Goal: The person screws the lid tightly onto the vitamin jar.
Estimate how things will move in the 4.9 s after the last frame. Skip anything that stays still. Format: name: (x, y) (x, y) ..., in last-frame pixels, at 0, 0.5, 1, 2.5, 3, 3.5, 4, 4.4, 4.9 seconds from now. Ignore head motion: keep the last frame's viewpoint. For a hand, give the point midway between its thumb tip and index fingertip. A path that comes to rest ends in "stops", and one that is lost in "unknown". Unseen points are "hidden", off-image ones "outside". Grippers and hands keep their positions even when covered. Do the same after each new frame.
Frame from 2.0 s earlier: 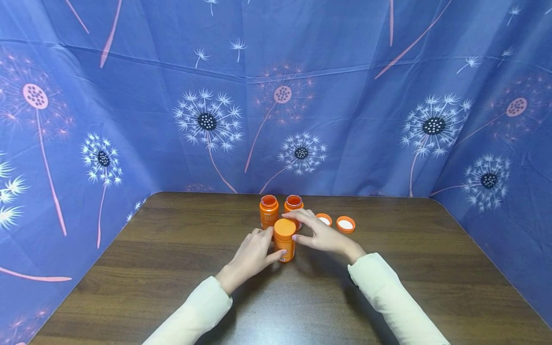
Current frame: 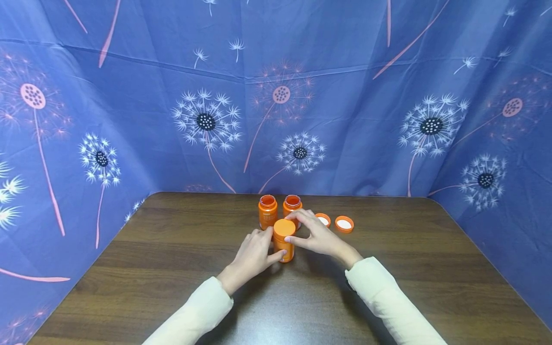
orange vitamin jar: (284, 246) (283, 247) (276, 242) (237, 223) (233, 219) stops
orange jar lid: (284, 228) (283, 228) (275, 226) (233, 207) (231, 204) stops
left hand: (285, 248) (285, 247) (276, 244) (236, 225) (233, 221) (233, 217) (238, 203) (250, 202) (267, 204)
right hand: (290, 233) (290, 232) (301, 226) (327, 221) (326, 222) stops

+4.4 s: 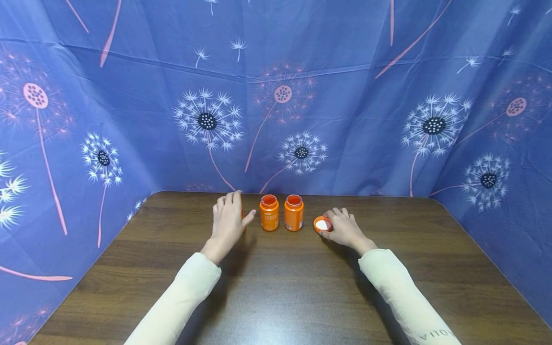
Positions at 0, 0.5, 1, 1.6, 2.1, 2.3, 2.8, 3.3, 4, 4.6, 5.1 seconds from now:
orange vitamin jar: (269, 214) (269, 214) (271, 213) (271, 214) (272, 219) (272, 220) (275, 227) (277, 232) (282, 237) (287, 241) (288, 242)
orange jar lid: (323, 224) (322, 223) (321, 222) (318, 221) (317, 220) (317, 220) (315, 220) (311, 222) stops
left hand: (252, 202) (269, 204) (273, 203) (273, 204) (275, 209) (276, 212) (279, 218) (282, 223) (287, 229) (292, 233) (293, 235)
right hand: (328, 226) (327, 226) (326, 225) (323, 225) (322, 223) (322, 223) (319, 223) (315, 223) (312, 225) stops

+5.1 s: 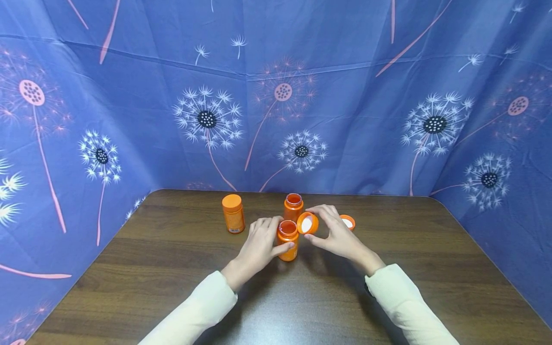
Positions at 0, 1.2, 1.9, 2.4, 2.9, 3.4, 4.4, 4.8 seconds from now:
orange jar lid: (308, 223) (302, 221) (293, 224) (289, 224) stops
left hand: (293, 234) (291, 244) stops
right hand: (311, 226) (308, 223) (299, 227) (294, 230) stops

